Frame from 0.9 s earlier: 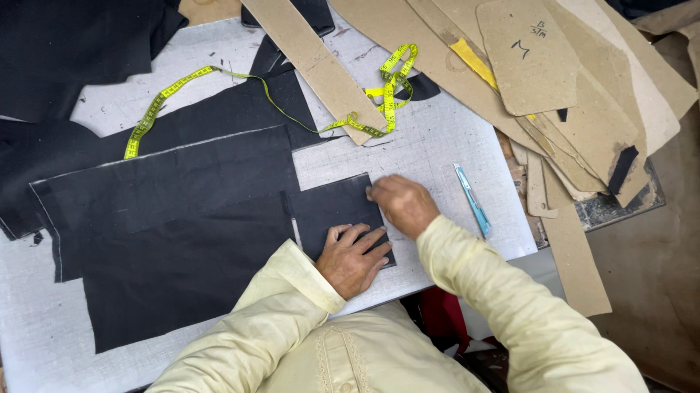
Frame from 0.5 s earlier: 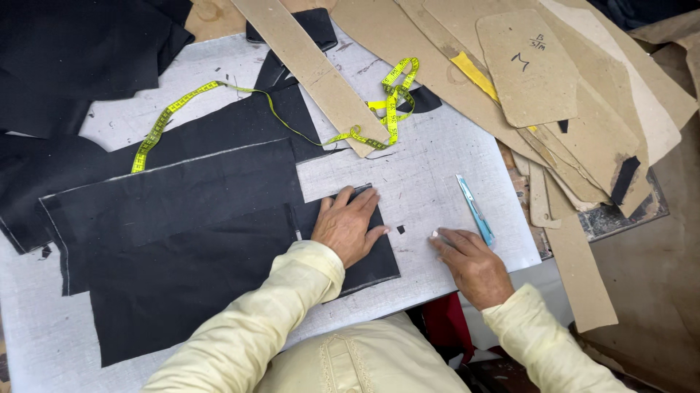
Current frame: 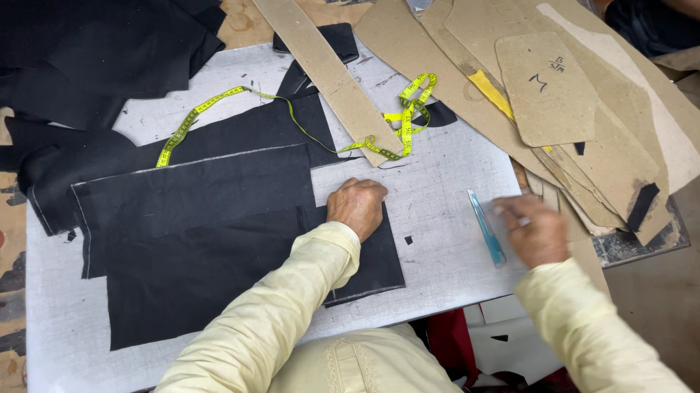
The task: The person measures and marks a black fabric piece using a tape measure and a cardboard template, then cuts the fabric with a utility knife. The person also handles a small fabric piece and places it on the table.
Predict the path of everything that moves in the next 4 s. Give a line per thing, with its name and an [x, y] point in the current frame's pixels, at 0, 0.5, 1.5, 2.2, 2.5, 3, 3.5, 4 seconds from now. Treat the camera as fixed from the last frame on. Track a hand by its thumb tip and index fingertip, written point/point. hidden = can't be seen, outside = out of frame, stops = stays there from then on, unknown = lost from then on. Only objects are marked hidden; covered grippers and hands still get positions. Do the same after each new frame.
black fabric piece with chalked edges: [366, 257] [366, 257] [366, 257] [366, 257] [366, 257] [366, 257] [362, 267] [386, 237]
small white chalk: [523, 221] hidden hidden [511, 180] hidden hidden hidden hidden
left hand: [377, 198]/[384, 195] [380, 201]/[385, 185] [399, 271]/[382, 217] [397, 264]/[383, 216] [389, 263]/[372, 212] [323, 221]/[316, 203] [389, 232]/[383, 227] [357, 247]/[357, 225]
right hand: [504, 212]/[497, 207] [600, 116]/[599, 116] [604, 91]/[603, 92] [486, 171]/[481, 166] [390, 230]/[397, 220] [403, 218]/[406, 221] [369, 293]/[408, 239] [484, 229]/[496, 210]

